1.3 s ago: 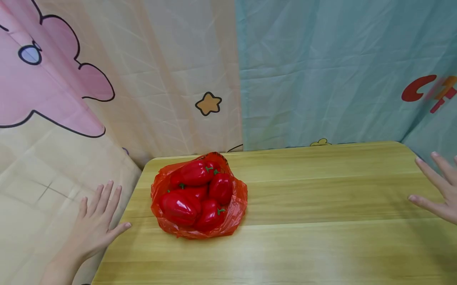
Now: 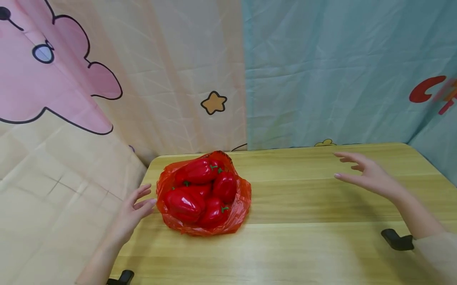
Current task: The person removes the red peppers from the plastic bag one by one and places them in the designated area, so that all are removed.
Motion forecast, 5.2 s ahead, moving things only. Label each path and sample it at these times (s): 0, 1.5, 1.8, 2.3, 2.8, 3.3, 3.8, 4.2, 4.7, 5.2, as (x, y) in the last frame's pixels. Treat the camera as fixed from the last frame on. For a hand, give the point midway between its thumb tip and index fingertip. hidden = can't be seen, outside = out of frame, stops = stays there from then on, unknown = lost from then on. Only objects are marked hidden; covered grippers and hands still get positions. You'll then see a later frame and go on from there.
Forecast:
red bell pepper: (184, 204) (184, 204) (184, 204) (184, 204) (184, 204) (184, 203) (184, 203) (184, 203) (185, 202) (199, 195)
left hand: (150, 193) (156, 194) (156, 195) stops
right hand: (334, 165) (230, 172) (218, 179) (199, 196) (187, 205) (181, 206) (182, 203) (183, 202) (185, 201) (197, 191)

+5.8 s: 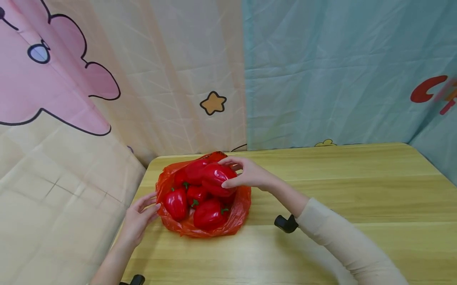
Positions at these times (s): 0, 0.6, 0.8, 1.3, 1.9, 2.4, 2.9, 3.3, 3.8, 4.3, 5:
red bell pepper: (218, 180) (237, 165) (246, 160) (265, 162) (271, 166) (272, 168) (269, 164) (267, 159) (264, 155) stops
right hand: (218, 176) (238, 161) (248, 156) (267, 159) (272, 162) (273, 164) (268, 164) (265, 159) (262, 155) (262, 154) (259, 150)

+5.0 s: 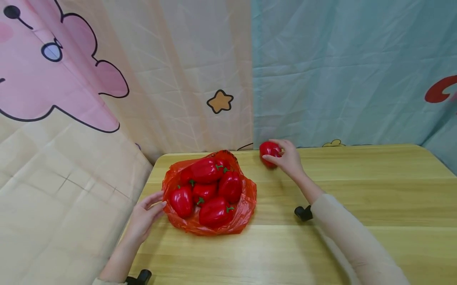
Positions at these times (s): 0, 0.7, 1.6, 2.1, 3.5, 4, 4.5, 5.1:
red bell pepper: (207, 170) (207, 170) (207, 170) (206, 169) (209, 169) (213, 166) (221, 162) (242, 157)
right hand: (265, 149) (234, 160) (207, 167) (204, 169) (208, 167) (214, 164) (225, 161) (245, 157)

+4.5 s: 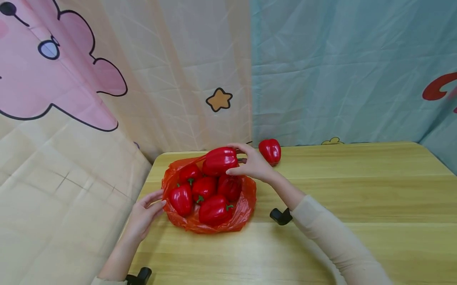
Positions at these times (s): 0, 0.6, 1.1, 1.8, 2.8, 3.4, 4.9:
red bell pepper: (221, 161) (241, 156) (263, 159) (282, 164) (300, 165) (299, 161) (293, 150)
right hand: (225, 159) (245, 155) (265, 158) (285, 163) (304, 163) (304, 158) (298, 145)

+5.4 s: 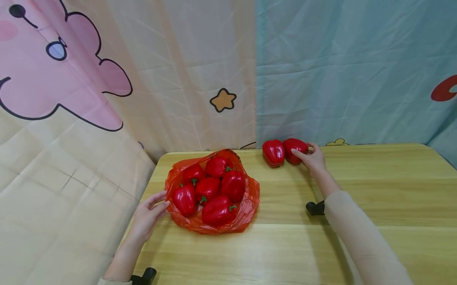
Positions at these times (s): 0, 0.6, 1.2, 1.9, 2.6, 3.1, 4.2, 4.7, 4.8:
right hand: (301, 145) (306, 139) (275, 156) (239, 174) (230, 176) (228, 179) (228, 180) (232, 176) (234, 174)

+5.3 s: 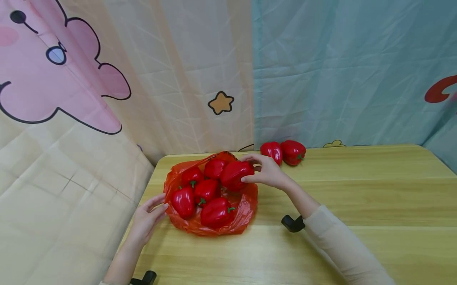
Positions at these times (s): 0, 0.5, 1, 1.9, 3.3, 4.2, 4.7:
red bell pepper: (237, 176) (247, 171) (259, 167) (276, 164) (311, 169) (325, 167) (327, 160)
right hand: (241, 170) (251, 166) (264, 163) (282, 160) (318, 166) (334, 164) (336, 157)

